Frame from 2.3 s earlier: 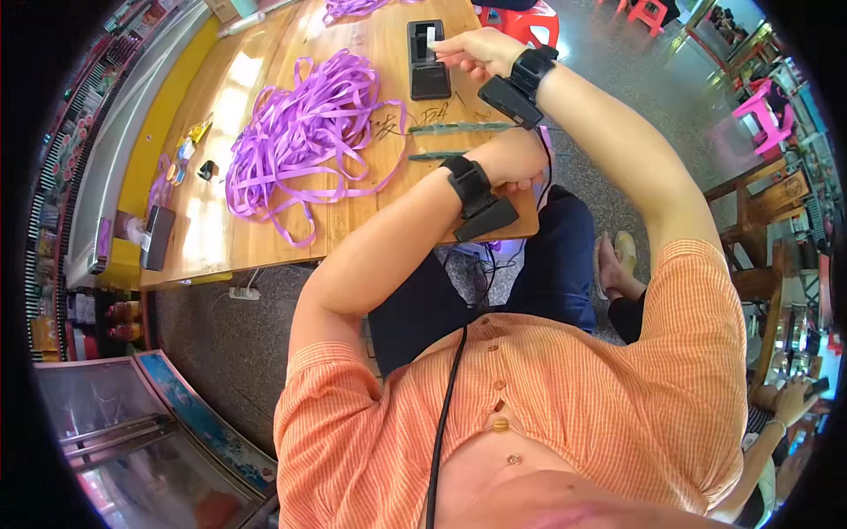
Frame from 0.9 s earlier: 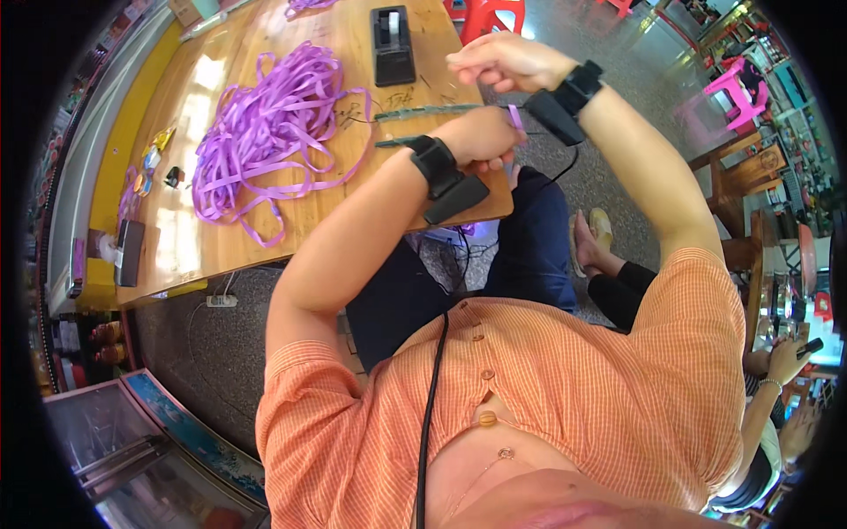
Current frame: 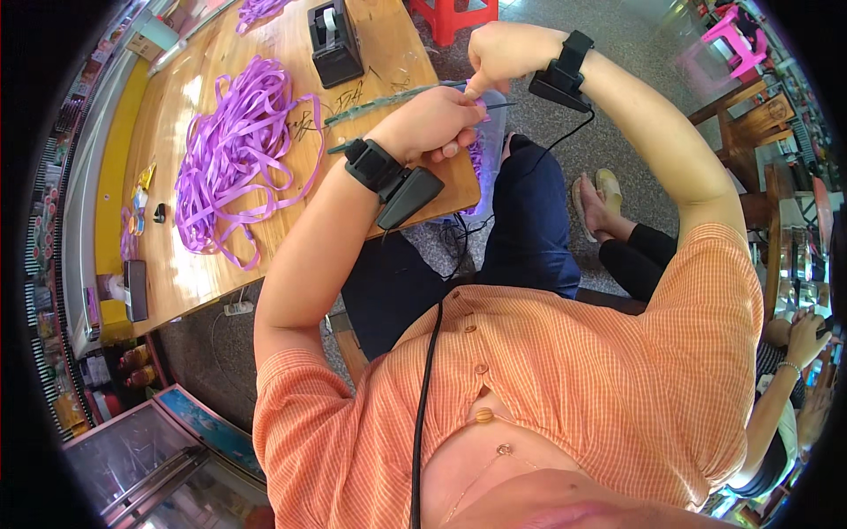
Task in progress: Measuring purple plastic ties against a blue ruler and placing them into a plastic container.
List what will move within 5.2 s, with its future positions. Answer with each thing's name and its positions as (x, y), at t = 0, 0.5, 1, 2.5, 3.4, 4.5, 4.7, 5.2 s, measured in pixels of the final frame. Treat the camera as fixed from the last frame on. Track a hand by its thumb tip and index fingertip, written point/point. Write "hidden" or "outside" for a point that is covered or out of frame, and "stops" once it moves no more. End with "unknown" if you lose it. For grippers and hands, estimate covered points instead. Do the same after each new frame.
purple plastic tie: hidden hidden hidden hidden hidden (378, 98) (392, 111) (517, 182)
left hand: (487, 111)/(479, 131) (484, 111)/(477, 128) (483, 113)/(477, 132) (476, 111)/(476, 130) (282, 88)/(288, 88) (435, 39)/(449, 41) (339, 63)/(357, 45) (485, 187)/(475, 177)
right hand: (473, 94)/(497, 84) (484, 80)/(464, 90) (518, 88)/(494, 76) (474, 92)/(444, 98) (492, 80)/(471, 93) (436, 49)/outside (462, 72)/(441, 58) (536, 102)/(517, 81)

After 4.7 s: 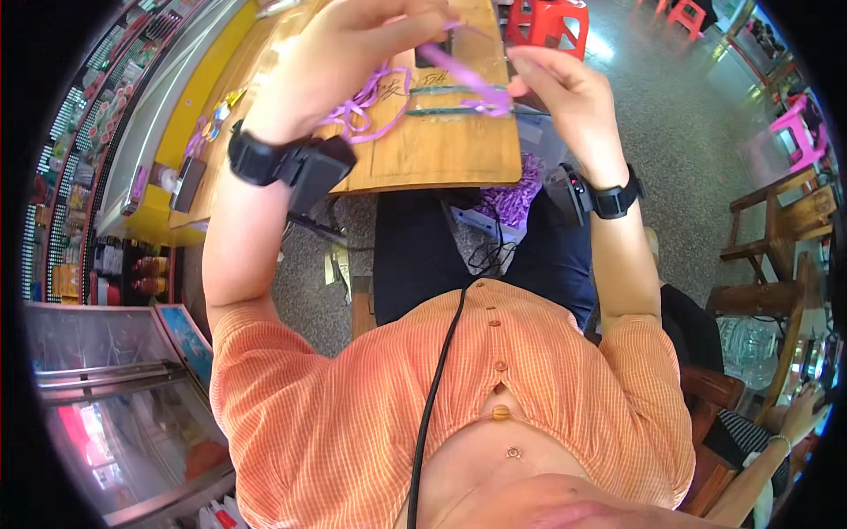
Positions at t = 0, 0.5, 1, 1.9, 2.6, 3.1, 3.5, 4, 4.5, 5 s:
purple plastic tie: (466, 75) (556, 177) (591, 128) (541, 99) (535, 101) (580, 119) (567, 98) (568, 97) (571, 75) (573, 74)
left hand: (441, 22)/(453, 19) (523, 151)/(518, 149) (569, 140)/(559, 147) (526, 81)/(527, 83) (528, 94)/(537, 87) (530, 94)/(536, 86) (537, 94)/(540, 85) (556, 92)/(548, 92) (538, 42)/(550, 57) (505, 32)/(526, 44)
right hand: (524, 68)/(512, 56) (583, 112)/(571, 93) (613, 124)/(609, 104) (540, 95)/(527, 82) (547, 103)/(541, 95) (586, 85)/(590, 85) (570, 95)/(573, 99) (577, 80)/(571, 83) (595, 114)/(588, 108) (631, 119)/(627, 115)

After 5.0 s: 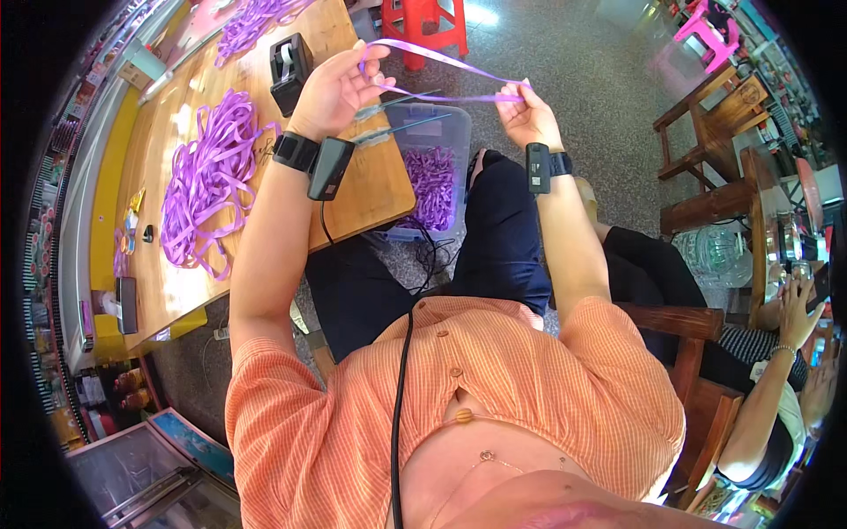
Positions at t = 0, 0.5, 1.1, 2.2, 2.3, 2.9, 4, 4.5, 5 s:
purple plastic tie: (446, 63) (455, 61) (452, 62) (463, 82) (457, 84) (400, 89) (428, 101) (415, 128) (426, 161)
left hand: (358, 49)/(385, 53) (358, 53)/(380, 33) (343, 45)/(343, 36) (402, 62)/(398, 59) (402, 63)/(398, 61) (402, 73)/(399, 68) (409, 102)/(422, 90) (400, 106)/(407, 93) (397, 111)/(403, 101)
right hand: (524, 86)/(518, 83) (546, 87)/(542, 84) (555, 98)/(548, 92) (535, 86)/(536, 72) (524, 85)/(528, 67) (408, 87)/(403, 72) (418, 96)/(406, 91) (415, 151)/(410, 153) (439, 216)/(437, 222)

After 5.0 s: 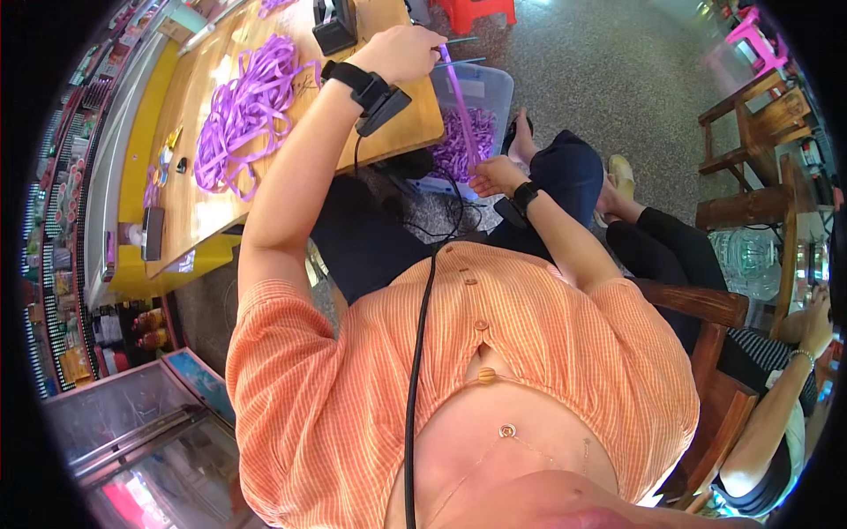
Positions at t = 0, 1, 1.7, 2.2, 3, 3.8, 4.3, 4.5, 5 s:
purple plastic tie: (461, 108) (458, 117) (459, 117) (465, 133) (467, 132) (475, 132) (472, 132) (470, 134) (470, 118)
left hand: (432, 54)/(439, 47) (476, 184)/(478, 187) (479, 185)/(481, 188) (485, 220)/(480, 229) (491, 220)/(497, 230) (501, 230)/(494, 226) (495, 233)/(494, 235) (493, 232)/(491, 234) (503, 181)/(514, 198)
right hand: (472, 167)/(470, 174) (494, 160)/(485, 158) (447, 64)/(442, 66) (442, 77)/(440, 86) (454, 70)/(445, 79) (454, 67)/(452, 81) (463, 72)/(447, 84) (450, 69)/(443, 77) (485, 126)/(464, 102)

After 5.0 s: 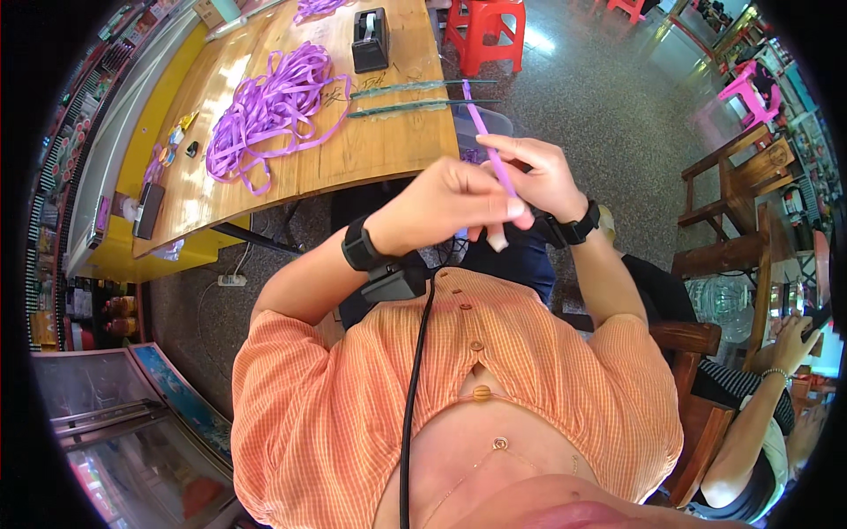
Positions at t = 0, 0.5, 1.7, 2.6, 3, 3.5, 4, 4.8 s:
purple plastic tie: (490, 151) (479, 58) (464, 111) (476, 121) (466, 71) (470, 79) (474, 124) (470, 74)
left hand: (517, 205)/(522, 222) (446, 2)/(459, 1) (465, 80)/(458, 78) (463, 78)/(457, 78) (459, 71)/(456, 70) (461, 59)/(458, 60) (462, 80)/(462, 80) (457, 78)/(458, 76)
right hand: (497, 161)/(483, 137) (482, 10)/(475, 9) (459, 140)/(456, 136) (488, 170)/(475, 156) (467, 36)/(459, 37) (464, 52)/(458, 50) (481, 177)/(477, 168) (475, 56)/(469, 43)

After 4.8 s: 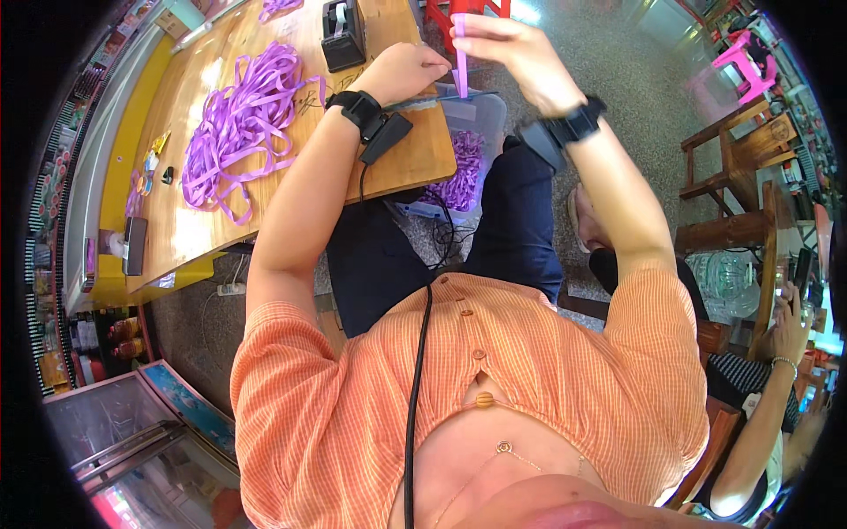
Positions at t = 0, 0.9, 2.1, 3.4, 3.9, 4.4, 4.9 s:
purple plastic tie: (462, 63) (462, 85) (457, 83) hidden hidden (463, 83) (465, 85)
piece of clear tape: hidden hidden hidden (333, 16) (365, 57) (463, 70) hidden
left hand: (447, 68)/(448, 65) (458, 66)/(457, 67) (462, 87)/(453, 102) (477, 97)/(475, 117) (480, 91)/(479, 113) (474, 97)/(466, 119) (471, 97)/(465, 118)
right hand: (468, 45)/(459, 29) (479, 72)/(464, 67) (467, 103)/(465, 108) (340, 22)/(350, 28) (363, 52)/(374, 56) (466, 66)/(473, 70) (469, 82)/(475, 80)

